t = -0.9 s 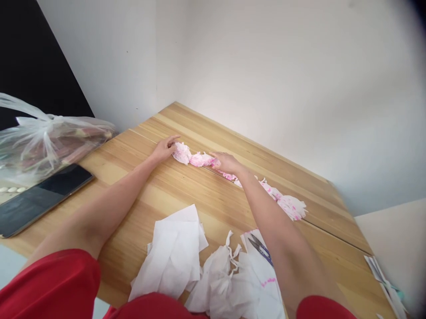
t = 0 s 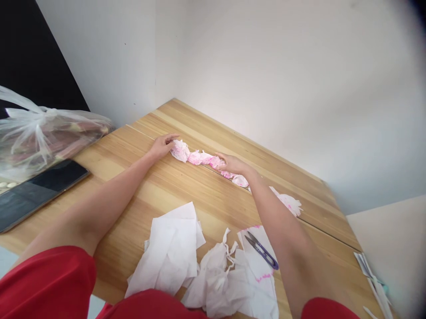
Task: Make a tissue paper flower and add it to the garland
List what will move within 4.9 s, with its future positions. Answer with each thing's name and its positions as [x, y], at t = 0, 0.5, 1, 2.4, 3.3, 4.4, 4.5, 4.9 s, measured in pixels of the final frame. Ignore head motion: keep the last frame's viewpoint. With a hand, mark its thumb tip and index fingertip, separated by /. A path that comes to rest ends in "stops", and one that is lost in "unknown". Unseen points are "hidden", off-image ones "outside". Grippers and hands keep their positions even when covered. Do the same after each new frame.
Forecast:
left hand: [174, 144]/[179, 136] [175, 144]/[180, 137] [175, 143]/[179, 137] [174, 142]/[177, 136] [173, 137]/[176, 135] [173, 148]/[177, 140] [174, 148]/[177, 140] [168, 135]/[170, 132]
right hand: [216, 168]/[213, 153] [218, 168]/[213, 153] [206, 166]/[200, 152] [222, 169]/[212, 157] [260, 178]/[256, 167] [291, 272]/[286, 259] stops

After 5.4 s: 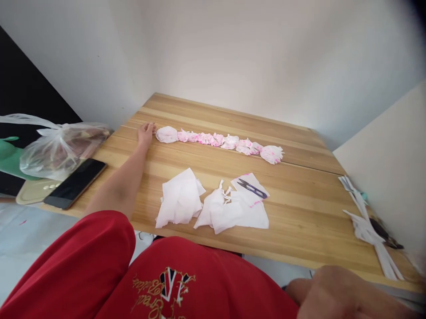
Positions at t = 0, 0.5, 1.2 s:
left hand: [152, 119]/[154, 123] [148, 131]/[150, 133] [187, 215]/[196, 200]

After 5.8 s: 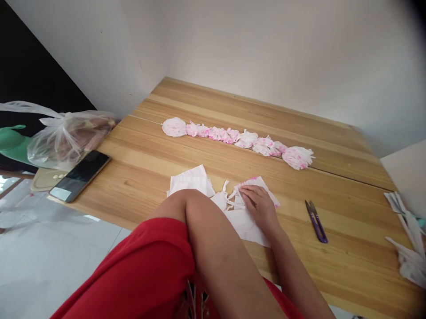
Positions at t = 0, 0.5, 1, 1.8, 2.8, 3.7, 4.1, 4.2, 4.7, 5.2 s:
pink-edged tissue square: [262, 190] [262, 190] [252, 197] [262, 189] [259, 177] [244, 172] [249, 174] stops
white tissue sheet: [251, 227] [251, 227] [251, 227] [251, 227] [251, 227] [251, 227] [251, 227] [252, 221] [271, 200] [260, 190]
small twisted white paper strip: hidden hidden hidden hidden hidden [270, 195] [284, 208] stops
right hand: [244, 195]/[237, 190] [244, 195]/[237, 191] [268, 189]/[261, 182] [275, 184]/[276, 187] [268, 176]/[279, 157] [271, 202]/[269, 203] [267, 211]/[272, 217] [266, 209]/[268, 214] [290, 195]/[287, 194] [278, 183]/[274, 194]

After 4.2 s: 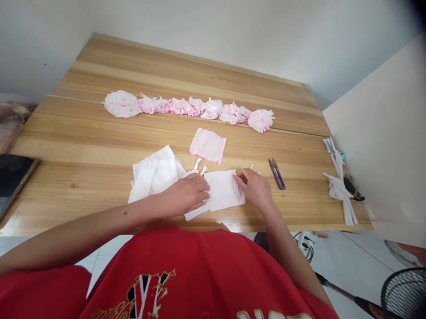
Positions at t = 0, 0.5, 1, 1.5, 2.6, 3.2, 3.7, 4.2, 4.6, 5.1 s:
white tissue sheet: [225, 189] [233, 167] [222, 158] [196, 156] [190, 147] [186, 152] [187, 150] [180, 148] [184, 151] [187, 147]
white tissue sheet: [198, 211] [198, 211] [198, 211] [198, 211] [213, 173] [195, 150] [193, 149] [186, 149] [189, 150] [191, 148]
left hand: [206, 201]/[206, 200] [219, 170]/[212, 139] [212, 142]/[212, 148] [190, 138]/[191, 144] [183, 143]/[189, 141] [186, 145]/[200, 143] [183, 141]/[202, 141] [167, 134]/[199, 135] [165, 134]/[200, 135] [181, 141]/[193, 140]
right hand: [237, 175]/[240, 178] [253, 156]/[252, 156] [242, 147]/[240, 159] [226, 157]/[224, 163] [233, 164]/[236, 167] unknown

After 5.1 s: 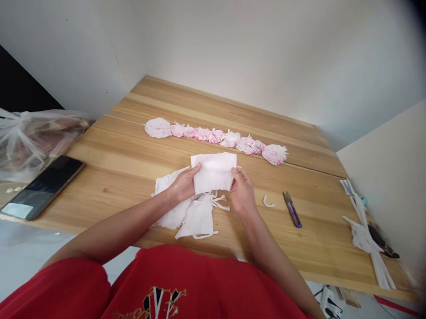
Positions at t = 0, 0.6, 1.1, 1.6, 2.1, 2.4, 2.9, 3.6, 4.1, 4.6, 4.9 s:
white tissue sheet: [214, 172] [214, 179] [216, 184] [208, 174] [206, 174] [208, 174] [227, 185] [217, 190] [221, 203] stops
white tissue sheet: [215, 173] [216, 179] [218, 185] [210, 175] [208, 175] [210, 175] [229, 185] [218, 192] [223, 204] stops
left hand: [203, 164]/[213, 164] [210, 170]/[214, 172] [209, 165]/[207, 171] [199, 156]/[202, 160] [201, 156]/[202, 161] [203, 151]/[200, 158] [230, 181]/[216, 184] [222, 182]/[211, 188] [225, 194]/[222, 192] [229, 185]/[221, 195] [228, 183]/[216, 196]
right hand: [231, 169]/[231, 172] [234, 173]/[229, 172] [237, 172]/[232, 182] [230, 177]/[231, 174] [223, 179]/[218, 185] [227, 180]/[228, 186] [227, 192]/[233, 159] [231, 179]/[226, 179] [230, 179]/[224, 181] [232, 183]/[230, 179] [232, 182]/[228, 184]

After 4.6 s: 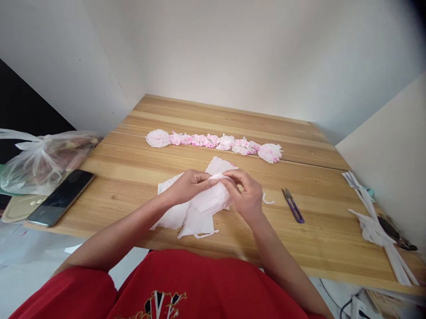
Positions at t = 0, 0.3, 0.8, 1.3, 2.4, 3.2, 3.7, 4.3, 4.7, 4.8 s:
white tissue sheet: [214, 195] [213, 196] [209, 194] [207, 194] [207, 195] [206, 195] [208, 187] [206, 176] [200, 173] [195, 167]
white tissue sheet: [215, 196] [213, 197] [210, 195] [208, 194] [208, 195] [208, 195] [209, 188] [206, 177] [201, 174] [195, 168]
left hand: [219, 181]/[215, 192] [218, 179]/[210, 192] [216, 178]/[216, 186] [214, 175]/[208, 189] [214, 178]/[211, 188] [212, 176]/[209, 187] [214, 175]/[211, 178] [191, 160]/[190, 162] [184, 155]/[184, 158] [179, 153]/[180, 157]
right hand: [223, 179]/[221, 176] [223, 179]/[220, 180] [222, 180]/[216, 181] [221, 182]/[218, 183] [219, 180]/[217, 179] [219, 181]/[216, 182] [216, 177]/[215, 167] [221, 167]/[216, 173] stops

